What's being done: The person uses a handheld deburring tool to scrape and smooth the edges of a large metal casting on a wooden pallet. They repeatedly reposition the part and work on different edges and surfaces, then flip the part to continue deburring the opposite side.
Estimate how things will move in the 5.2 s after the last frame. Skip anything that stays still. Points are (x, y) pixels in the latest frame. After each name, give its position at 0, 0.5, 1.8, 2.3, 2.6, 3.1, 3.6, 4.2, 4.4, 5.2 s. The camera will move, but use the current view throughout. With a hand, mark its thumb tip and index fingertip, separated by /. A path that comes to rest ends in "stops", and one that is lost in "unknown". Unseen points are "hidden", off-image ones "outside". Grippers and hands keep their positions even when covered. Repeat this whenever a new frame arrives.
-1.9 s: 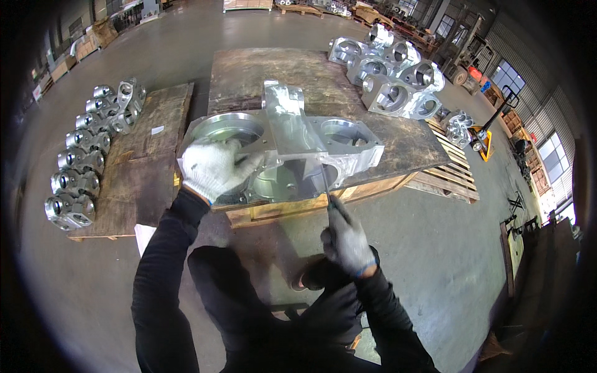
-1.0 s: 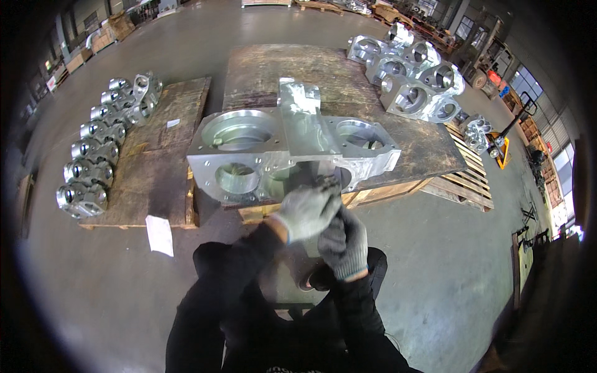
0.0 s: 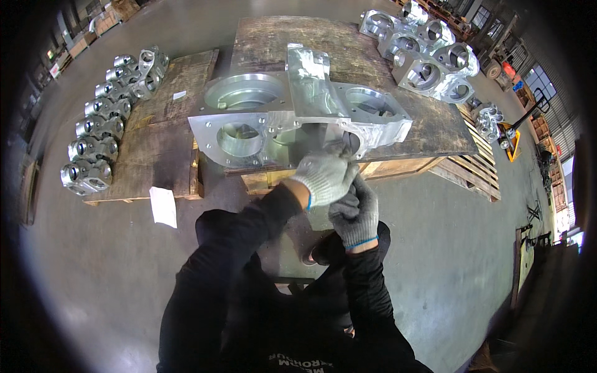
metal hand file with dark green handle: (347, 149) (352, 156) (354, 163) (349, 143) (349, 144) (361, 155) (338, 140) (343, 136) (360, 155) (349, 157)
left hand: (358, 172)/(341, 172) (358, 173)/(337, 183) (299, 116)/(271, 113) (301, 121)/(273, 115) (300, 118)/(272, 113) (285, 119)/(275, 115) (297, 117)/(274, 115) (298, 118)/(273, 117) (296, 119)/(271, 118) (300, 126)/(263, 109)
right hand: (362, 177)/(361, 184) (357, 183)/(350, 178) (361, 167)/(351, 168) (361, 161)/(355, 162) (357, 162)/(349, 163) (365, 161)/(354, 164) (335, 162)/(335, 167) (350, 155)/(344, 159) (361, 166)/(353, 165) (357, 178)/(357, 166)

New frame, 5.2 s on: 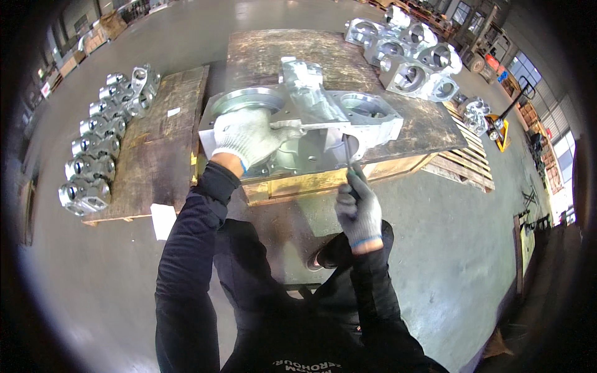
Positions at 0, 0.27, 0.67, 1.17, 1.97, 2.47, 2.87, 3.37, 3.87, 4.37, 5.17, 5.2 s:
metal hand file with dark green handle: (349, 159) (344, 166) (340, 156) (340, 158) (283, 149) (287, 154) (282, 153) (292, 164) (296, 171) (292, 147) (290, 167) (294, 170)
left hand: (303, 133)/(266, 119) (300, 132)/(265, 119) (294, 136)/(266, 120) (292, 132)/(264, 112) (264, 119)/(242, 118) (268, 120)/(248, 119) (280, 123)/(256, 121) (281, 128)/(264, 116) (276, 123)/(252, 123) (278, 121)/(252, 123) (280, 126)/(262, 114) (280, 126)/(262, 114)
right hand: (357, 177)/(356, 167) (344, 177)/(344, 165) (343, 170)/(342, 155) (344, 176)/(340, 165) (287, 165)/(269, 164) (293, 168)/(278, 165) (283, 177)/(276, 160) (299, 177)/(291, 167) (297, 195)/(288, 171) (300, 174)/(291, 153) (300, 195)/(296, 175) (303, 196)/(299, 177)

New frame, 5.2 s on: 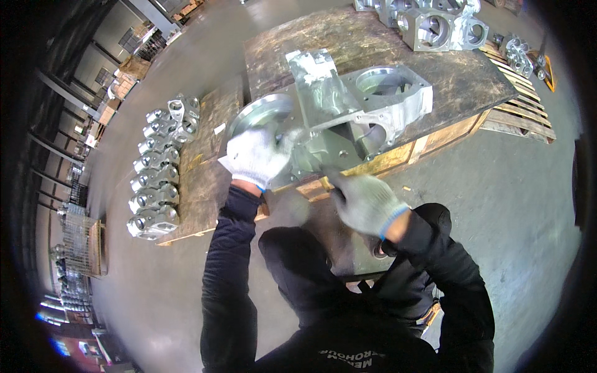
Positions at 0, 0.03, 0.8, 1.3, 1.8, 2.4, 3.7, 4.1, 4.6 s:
metal hand file with dark green handle: (322, 168) (326, 170) (324, 167) (316, 162) (334, 171) (317, 159) (297, 144) (297, 147) (317, 155)
large aluminium casting with round bores: (331, 117) (331, 115) (329, 112) (327, 116) (329, 118) (327, 120) (315, 115) stops
left hand: (296, 132)/(278, 123) (296, 132)/(278, 123) (289, 133)/(275, 118) (293, 131)/(273, 124) (291, 128)/(272, 130) (293, 125)/(273, 126) (270, 120)/(254, 122) (265, 118)/(253, 119) (261, 117)/(248, 121)
right hand: (336, 195)/(330, 174) (339, 196)/(333, 175) (346, 189)/(342, 182) (334, 184)/(326, 167) (345, 184)/(331, 164) (332, 184)/(319, 163) (302, 176)/(300, 171) (302, 168)/(291, 163) (319, 169)/(309, 157)

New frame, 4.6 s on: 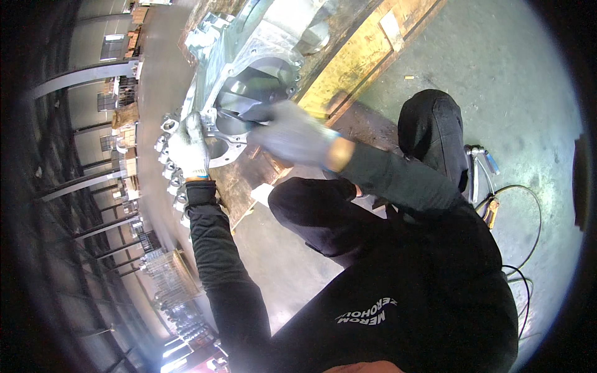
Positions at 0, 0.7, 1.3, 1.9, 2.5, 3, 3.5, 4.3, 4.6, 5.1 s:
metal hand file with dark green handle: (241, 118) (224, 119) (241, 124) (228, 114) (242, 111) (236, 117) (259, 125) (254, 124) (267, 118) (250, 122)
left hand: (192, 114)/(192, 119) (195, 117)/(194, 123) (188, 118)/(190, 123) (196, 116)/(195, 122) (210, 108)/(206, 112) (253, 131)/(269, 118) (261, 134)/(280, 126) (261, 125)/(293, 120) (273, 124)/(306, 126) (252, 125)/(287, 116)
right hand: (247, 131)/(239, 123) (230, 122)/(233, 129) (250, 142)/(246, 139) (237, 117)/(233, 123) (259, 110)/(246, 106) (249, 120)/(243, 115) (265, 135)/(266, 117) (272, 138)/(264, 128) (284, 132)/(282, 122) (273, 134)/(270, 125)

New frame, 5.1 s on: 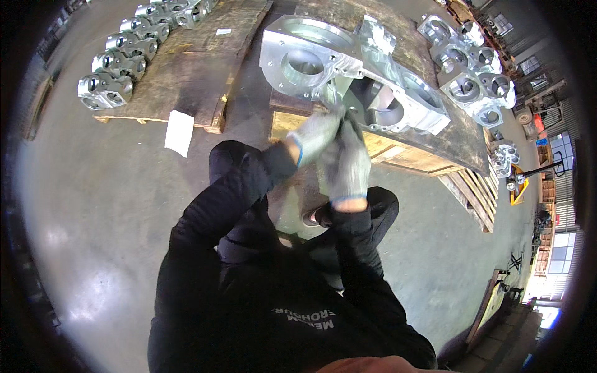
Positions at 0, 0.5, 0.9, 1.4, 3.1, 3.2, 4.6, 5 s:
metal hand file with dark green handle: (337, 101) (340, 106) (336, 107) (340, 110) (344, 113) (345, 118) (336, 111) (297, 151)
left hand: (340, 105)/(345, 127) (349, 117)/(340, 138) (343, 111)/(343, 138) (345, 114)/(346, 138) (307, 53)/(310, 40) (306, 52)/(310, 39) (307, 57)/(308, 43) (311, 63)/(315, 48)
right hand: (348, 130)/(341, 119) (351, 130)/(347, 116) (345, 133)/(340, 118) (347, 130)/(338, 117) (346, 128)/(339, 118) (348, 130)/(341, 121) (339, 141)/(335, 121) (295, 192)/(296, 184)

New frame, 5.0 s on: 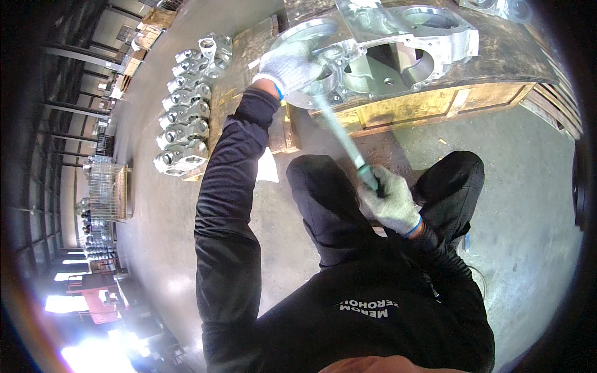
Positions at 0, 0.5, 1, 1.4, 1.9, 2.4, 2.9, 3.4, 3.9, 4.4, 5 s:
metal hand file with dark green handle: (349, 146) (279, 112) (293, 116) (290, 111) (289, 108) (312, 129) (461, 85) (475, 49) (481, 47) (480, 76) (470, 47)
right hand: (360, 186)/(362, 177) (282, 128)/(281, 129) (289, 131)/(291, 139) (287, 124)/(287, 126) (288, 120)/(287, 129) (331, 159)/(329, 157) (465, 135)/(470, 111) (482, 82)/(479, 61) (478, 73)/(485, 53) (478, 101)/(479, 86) (477, 70)/(474, 49)

